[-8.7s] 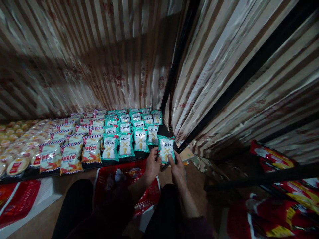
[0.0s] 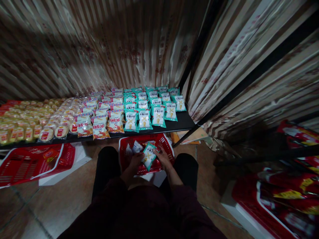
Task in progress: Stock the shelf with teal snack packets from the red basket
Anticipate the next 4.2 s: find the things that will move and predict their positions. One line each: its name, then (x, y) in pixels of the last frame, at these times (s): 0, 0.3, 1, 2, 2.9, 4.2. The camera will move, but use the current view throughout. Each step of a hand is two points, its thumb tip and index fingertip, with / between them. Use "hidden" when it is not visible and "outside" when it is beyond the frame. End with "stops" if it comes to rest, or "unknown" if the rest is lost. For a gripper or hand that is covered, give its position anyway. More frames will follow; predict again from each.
teal snack packet: (149, 155) (150, 154) (153, 149) (150, 153) (162, 149) (182, 131)
left hand: (147, 154)/(145, 154) (146, 154)/(147, 153) (151, 153)/(151, 151) (150, 150)/(154, 151) (158, 154)/(157, 147) (179, 138)/(181, 128)
right hand: (154, 150)/(156, 146) (149, 154)/(149, 151) (154, 153)/(156, 147) (157, 156)/(155, 151) (163, 154)/(166, 148) (188, 133)/(186, 128)

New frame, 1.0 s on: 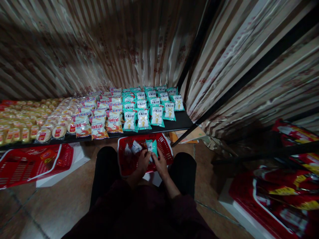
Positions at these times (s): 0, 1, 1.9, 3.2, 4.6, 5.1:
teal snack packet: (152, 149) (149, 153) (161, 148) (183, 128) (186, 112) (183, 111)
left hand: (149, 152)/(150, 151) (149, 149)/(152, 150) (156, 154)/(156, 146) (178, 137)/(179, 127) (186, 117)/(185, 110) (184, 118)/(182, 112)
right hand: (153, 153)/(154, 147) (156, 156)/(153, 150) (162, 154)/(165, 147) (186, 132)/(184, 128) (189, 116)/(193, 109) (188, 115)/(190, 108)

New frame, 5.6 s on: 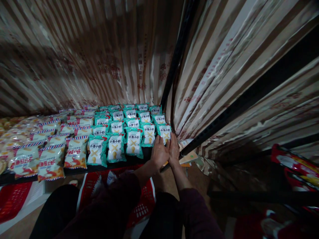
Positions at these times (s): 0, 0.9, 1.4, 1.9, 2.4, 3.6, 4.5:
left hand: (166, 145)/(163, 138) (148, 117)/(148, 110) (145, 107)/(145, 104) (146, 108)/(148, 106) (146, 110)/(147, 107) (151, 112)/(151, 106) (158, 152)/(158, 137)
right hand: (169, 141)/(171, 133) (152, 125)/(152, 117) (143, 114)/(146, 108) (143, 116)/(145, 110) (142, 118)/(145, 111) (164, 118)/(167, 113) (160, 133)/(166, 125)

